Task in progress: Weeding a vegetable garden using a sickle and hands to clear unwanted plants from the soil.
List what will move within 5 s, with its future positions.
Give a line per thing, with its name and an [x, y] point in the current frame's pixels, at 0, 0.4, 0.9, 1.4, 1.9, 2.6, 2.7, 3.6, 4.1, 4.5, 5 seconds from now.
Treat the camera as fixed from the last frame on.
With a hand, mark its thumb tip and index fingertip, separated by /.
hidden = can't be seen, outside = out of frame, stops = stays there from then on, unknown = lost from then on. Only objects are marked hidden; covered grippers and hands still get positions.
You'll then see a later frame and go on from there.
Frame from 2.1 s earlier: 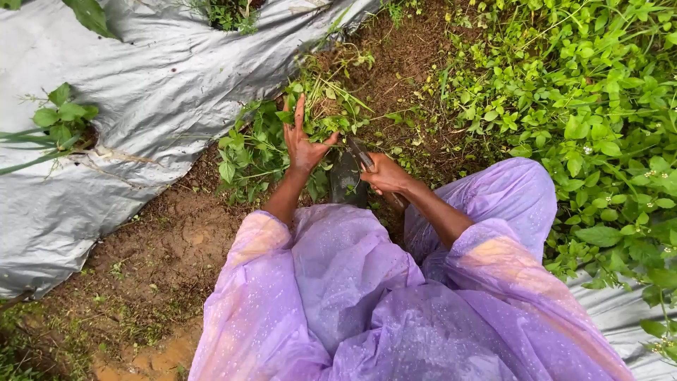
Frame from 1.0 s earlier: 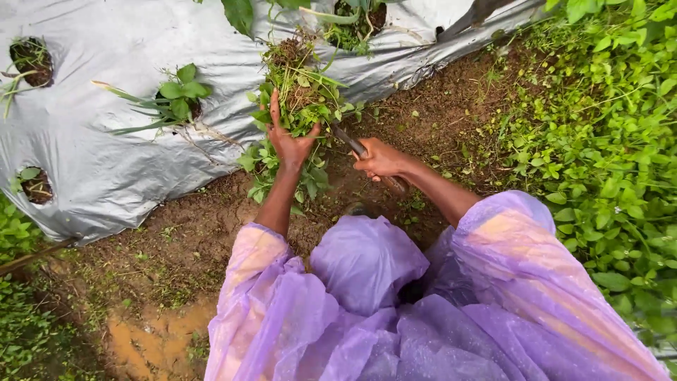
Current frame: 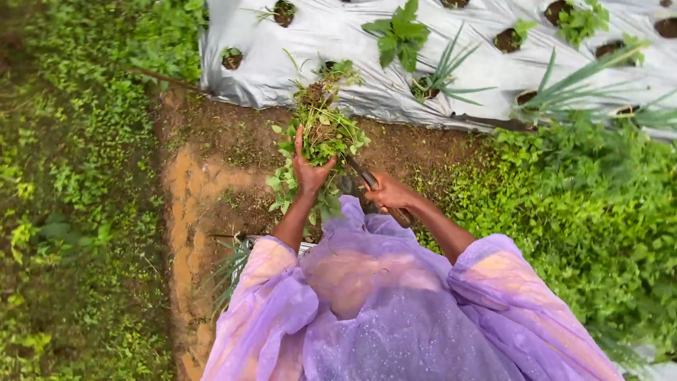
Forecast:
sickle with wooden handle: [361, 173] [335, 183] [265, 165] [170, 169] [119, 166] [24, 143] [22, 151] outside outside outside outside
bunch of pulled weeds: [320, 132] [290, 145] [213, 139] [112, 165] [83, 178] outside outside [2, 331] outside outside outside
left hand: [332, 153]/[300, 123] [307, 162]/[266, 140] [236, 154]/[191, 136] [140, 173]/[88, 172] [106, 177]/[58, 189] [20, 173]/outside [24, 184]/outside [14, 312]/[6, 353] outside outside outside
right hand: [366, 194]/[368, 192] [334, 204]/[342, 199] [270, 185]/[278, 180] [188, 185]/[189, 180] [140, 171]/[136, 169] [45, 135]/[42, 136] [41, 143]/[39, 143] outside outside outside [12, 369]/[12, 374]

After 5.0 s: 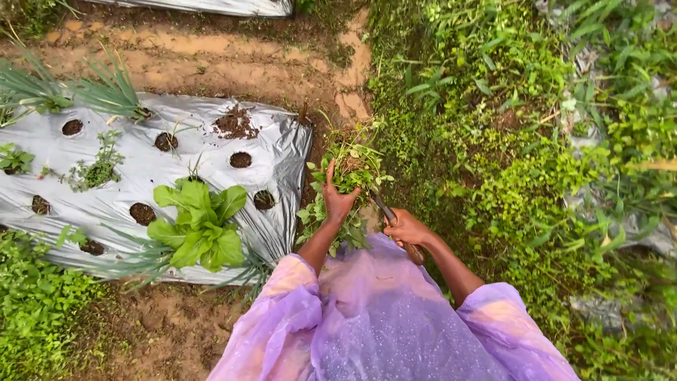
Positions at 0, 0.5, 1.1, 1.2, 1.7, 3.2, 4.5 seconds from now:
sickle with wooden handle: [382, 206] [365, 126] [337, 57] [336, 38] outside outside outside
bunch of pulled weeds: [351, 170] [334, 92] [299, 40] [297, 24] outside outside outside
left hand: [359, 191]/[334, 159] [342, 111]/[314, 79] [312, 57]/[280, 36] [311, 42]/[278, 21] outside outside outside
right hand: [385, 231]/[385, 224] [370, 149]/[372, 143] [350, 75]/[346, 71] [351, 55]/[349, 52] outside outside outside

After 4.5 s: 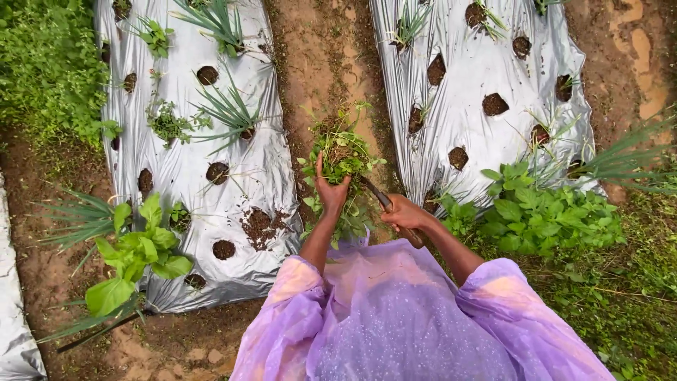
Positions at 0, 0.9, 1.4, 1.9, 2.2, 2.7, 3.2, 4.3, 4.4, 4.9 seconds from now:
sickle with wooden handle: [377, 193] [286, 86] outside outside outside outside outside outside outside outside
bunch of pulled weeds: [343, 156] [247, 57] outside outside outside outside outside hidden hidden hidden
left hand: [348, 177]/[321, 151] [258, 81]/[221, 55] outside outside outside outside outside outside outside outside
right hand: [383, 218]/[384, 213] [296, 110]/[293, 106] outside outside outside outside outside outside outside outside

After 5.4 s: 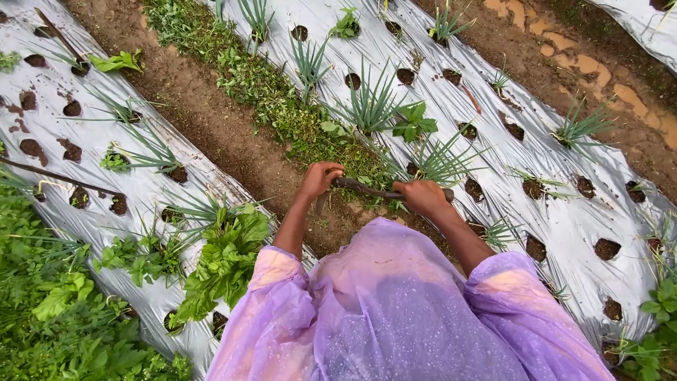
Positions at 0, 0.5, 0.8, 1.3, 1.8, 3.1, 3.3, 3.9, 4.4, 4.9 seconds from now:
sickle with wooden handle: [365, 188] [369, 190] [373, 188] [379, 181] [388, 171] [504, 315] [504, 370] outside outside outside
left hand: [340, 172]/[344, 170] [339, 179]/[340, 176] [342, 180]/[340, 175] [344, 178]/[342, 171] [348, 174]/[344, 163] [346, 221]/[335, 219] [358, 227]/[353, 223] [504, 280]/[517, 278] [536, 339]/[528, 324] outside
right hand: [404, 202]/[398, 193] [407, 202]/[400, 190] [412, 208]/[407, 196] [414, 206]/[412, 196] [423, 201]/[422, 195] [474, 326]/[479, 339] [474, 361]/[475, 370] outside outside outside

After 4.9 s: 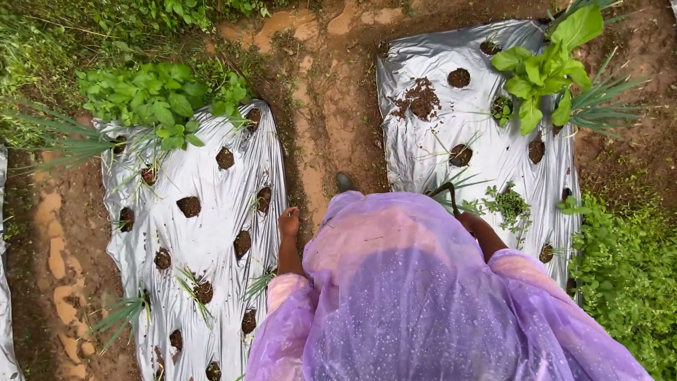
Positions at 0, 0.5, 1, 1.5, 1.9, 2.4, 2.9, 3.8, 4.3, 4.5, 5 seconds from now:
sickle with wooden handle: [453, 197] [453, 159] [442, 124] [432, 42] [423, 20] outside outside outside outside outside outside
left hand: [297, 208]/[297, 206] [285, 184]/[284, 178] [284, 141]/[282, 140] [269, 16]/[269, 17] [267, 19]/[267, 21] outside outside outside outside outside outside
right hand: [452, 223]/[464, 219] [444, 185]/[453, 184] [432, 151]/[441, 154] [421, 62]/[437, 73] [413, 44]/[425, 56] [385, 2]/[394, 12] outside outside outside outside outside

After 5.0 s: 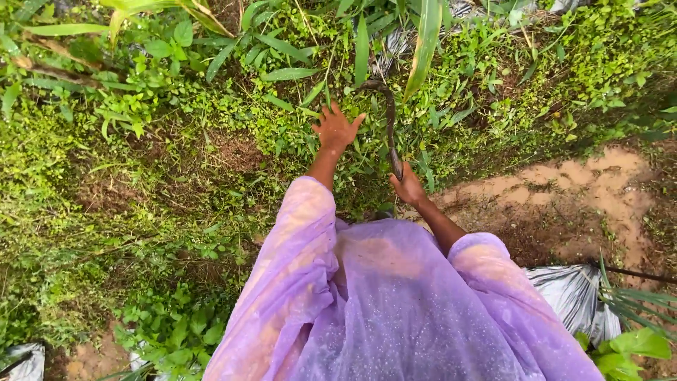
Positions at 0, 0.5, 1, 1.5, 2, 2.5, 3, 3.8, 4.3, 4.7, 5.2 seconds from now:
sickle with wooden handle: [390, 125] [441, 85] [390, 109] [386, 132] [385, 150] [400, 130] [414, 91] [375, 113] [388, 82] [353, 143] [346, 151]
left hand: [365, 111]/[332, 103] [350, 121]/[339, 114] [350, 130]/[346, 133] [349, 135]/[348, 140] [346, 135]/[346, 140] [343, 138]/[344, 140] [312, 142]/[313, 140] [324, 146]/[298, 127] [323, 147]/[303, 134] [323, 150]/[304, 139] [312, 151]/[290, 130]
right hand: [389, 173]/[395, 169] [418, 138]/[422, 138] [394, 160]/[398, 155] [396, 181]/[400, 169] [394, 191]/[397, 183] [392, 176]/[405, 158] [392, 134]/[396, 131] [371, 163]/[375, 155] [369, 138]/[373, 128] [367, 181]/[374, 163] [362, 184]/[366, 178]

